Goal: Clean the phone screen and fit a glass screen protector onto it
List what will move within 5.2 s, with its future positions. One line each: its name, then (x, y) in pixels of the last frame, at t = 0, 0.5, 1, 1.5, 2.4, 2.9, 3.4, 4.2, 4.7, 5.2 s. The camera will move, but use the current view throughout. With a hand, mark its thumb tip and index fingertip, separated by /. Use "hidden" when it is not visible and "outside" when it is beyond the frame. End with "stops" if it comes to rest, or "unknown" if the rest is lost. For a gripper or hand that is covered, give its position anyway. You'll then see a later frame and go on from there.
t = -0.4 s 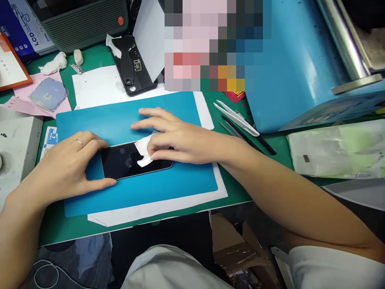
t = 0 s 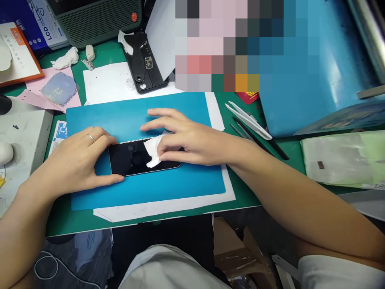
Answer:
white cleaning wipe: (153, 151) (131, 160) (131, 150) (138, 144) (126, 146) (139, 146) (139, 164) (137, 160) (144, 137) (150, 132)
right hand: (158, 159)/(161, 162) (144, 188)/(133, 170) (140, 168)/(137, 162) (145, 152)/(145, 155) (139, 157)/(133, 155) (149, 154)/(143, 154) (148, 171)/(146, 173) (148, 167)/(139, 170) (154, 146)/(143, 150) (160, 134)/(152, 141)

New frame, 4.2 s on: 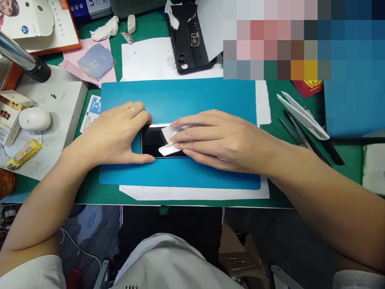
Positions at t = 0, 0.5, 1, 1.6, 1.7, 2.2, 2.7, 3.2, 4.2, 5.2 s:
white cleaning wipe: (170, 140) (178, 116) (189, 111) (189, 115) (188, 119) (203, 139) (203, 140) (203, 136) (198, 140) (198, 139)
left hand: (152, 158)/(146, 131) (152, 157)/(147, 130) (153, 158)/(149, 126) (153, 151)/(145, 124) (152, 150)/(145, 122) (149, 149)/(145, 121) (151, 149)/(145, 122) (150, 152)/(146, 123) (150, 149)/(145, 119) (149, 154)/(144, 126)
right hand: (182, 147)/(170, 151) (188, 127)/(174, 132) (202, 112)/(186, 122) (201, 119)/(196, 129) (201, 124)/(196, 132) (215, 152)/(208, 155) (220, 155)/(208, 155) (212, 144)/(205, 149) (208, 151)/(204, 147) (209, 151)/(208, 148)

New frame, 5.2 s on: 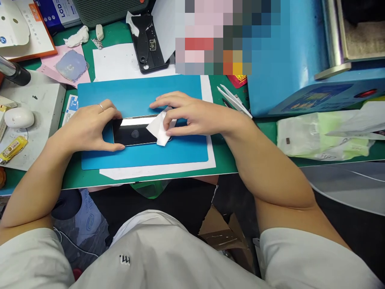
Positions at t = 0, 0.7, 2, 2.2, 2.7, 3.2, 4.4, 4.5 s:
white cleaning wipe: (159, 128) (159, 129) (156, 127) (158, 130) (152, 131) (156, 124) (139, 122) (140, 127)
left hand: (123, 143)/(119, 121) (124, 145)/(120, 121) (124, 152)/(122, 122) (123, 152)/(119, 123) (124, 153)/(116, 126) (122, 147)/(117, 124) stops
right hand: (166, 136)/(168, 135) (166, 135)/(171, 136) (162, 132)/(166, 134) (163, 134)/(167, 134) (154, 143)/(157, 142) (137, 154)/(148, 123) (119, 148)/(136, 123) (116, 152)/(132, 122)

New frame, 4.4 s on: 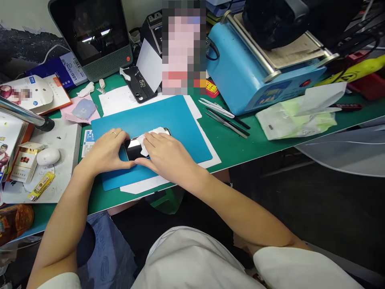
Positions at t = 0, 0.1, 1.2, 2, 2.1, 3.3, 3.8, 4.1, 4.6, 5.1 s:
white cleaning wipe: (148, 140) (150, 144) (137, 152) (166, 149) (170, 149) (172, 138) (135, 141) (134, 154) (167, 150) (165, 151)
left hand: (139, 162)/(129, 146) (139, 164)/(129, 146) (118, 132)/(128, 137) (139, 156)/(136, 139) (140, 162)/(136, 138) (139, 163)/(137, 138) (123, 148)/(131, 133) (122, 149)/(131, 138) stops
right hand: (136, 165)/(145, 141) (134, 169)/(142, 141) (124, 182)/(127, 152) (155, 174)/(156, 150) (162, 173)/(164, 149) (159, 156)/(163, 136) (121, 173)/(126, 142) (125, 187)/(126, 155) (157, 182)/(158, 151) (149, 185)/(158, 149)

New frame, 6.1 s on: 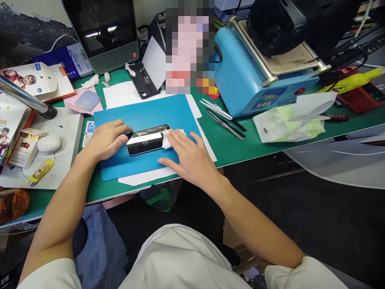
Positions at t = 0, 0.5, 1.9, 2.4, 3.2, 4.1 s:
white cleaning wipe: (170, 138) (167, 140) (158, 139) (155, 135) (156, 136) (150, 137)
right hand: (158, 158)/(164, 135) (155, 156)/(163, 135) (147, 152)/(155, 135) (152, 148)/(155, 134) (148, 153)/(156, 134) (141, 156)/(147, 134)

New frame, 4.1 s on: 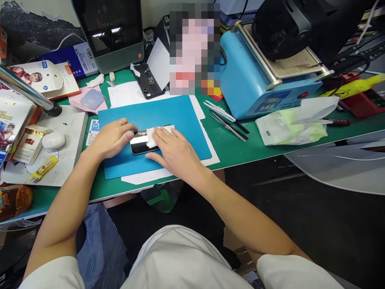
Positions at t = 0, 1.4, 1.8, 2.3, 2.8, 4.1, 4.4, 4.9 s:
white cleaning wipe: (153, 136) (144, 145) (144, 143) (133, 144) (155, 150) (129, 138) (149, 133) (165, 147)
left hand: (133, 131)/(137, 133) (132, 136)/(138, 127) (131, 134)/(137, 125) (119, 126)/(134, 121) (126, 130)/(136, 128) (124, 118)/(132, 128) (125, 120)/(133, 129) (128, 123)/(134, 131)
right hand: (144, 154)/(151, 133) (132, 167)/(141, 142) (134, 166)/(142, 141) (121, 171)/(130, 140) (148, 170)/(151, 147) (119, 163)/(126, 137) (139, 152)/(145, 131) (154, 170)/(160, 144)

